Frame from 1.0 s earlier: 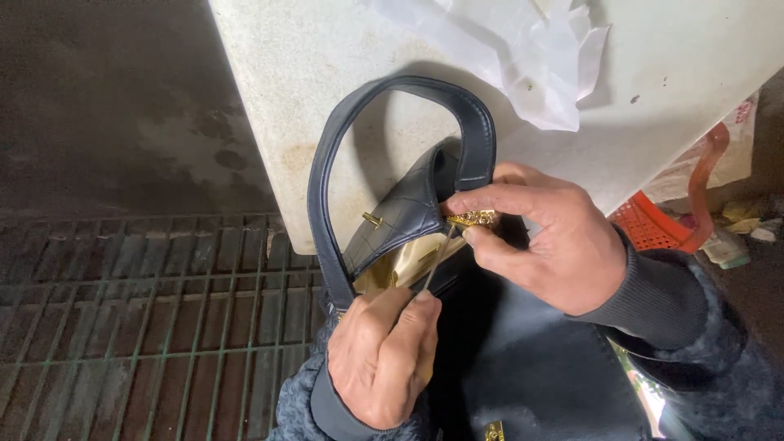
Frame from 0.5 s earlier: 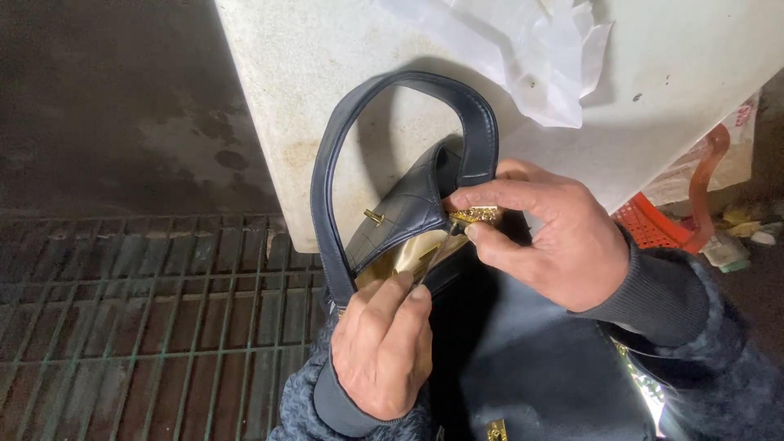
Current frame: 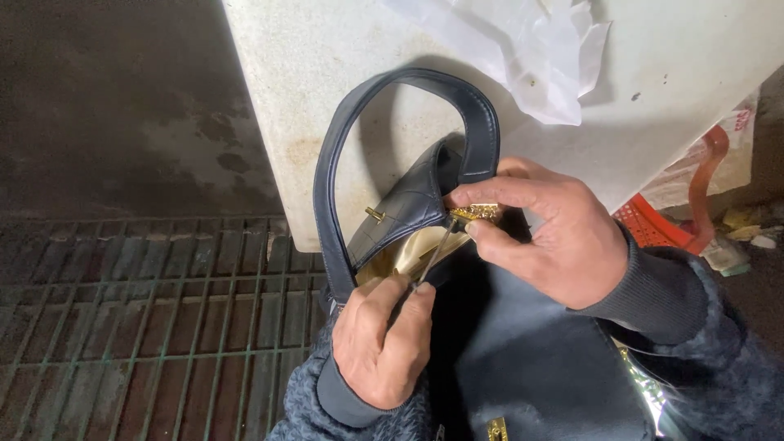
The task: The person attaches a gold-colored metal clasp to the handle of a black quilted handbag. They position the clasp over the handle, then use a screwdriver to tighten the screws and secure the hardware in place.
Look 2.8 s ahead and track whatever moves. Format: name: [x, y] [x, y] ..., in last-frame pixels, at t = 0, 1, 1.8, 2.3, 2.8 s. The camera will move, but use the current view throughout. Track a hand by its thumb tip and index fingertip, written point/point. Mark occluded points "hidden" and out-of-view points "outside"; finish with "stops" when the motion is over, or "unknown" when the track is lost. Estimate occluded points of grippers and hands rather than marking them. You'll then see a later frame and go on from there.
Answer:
small screwdriver: [419, 281] [420, 276] [411, 273] [427, 246] [427, 246]
left hand: [423, 297]/[421, 280] [436, 290]/[415, 278] [439, 264]/[439, 235] [452, 228]/[460, 226] [451, 227]/[459, 229]
right hand: [474, 224]/[454, 198] [471, 226]/[451, 198] [481, 223]/[458, 195] [485, 227]/[463, 197] [490, 234]/[461, 200]

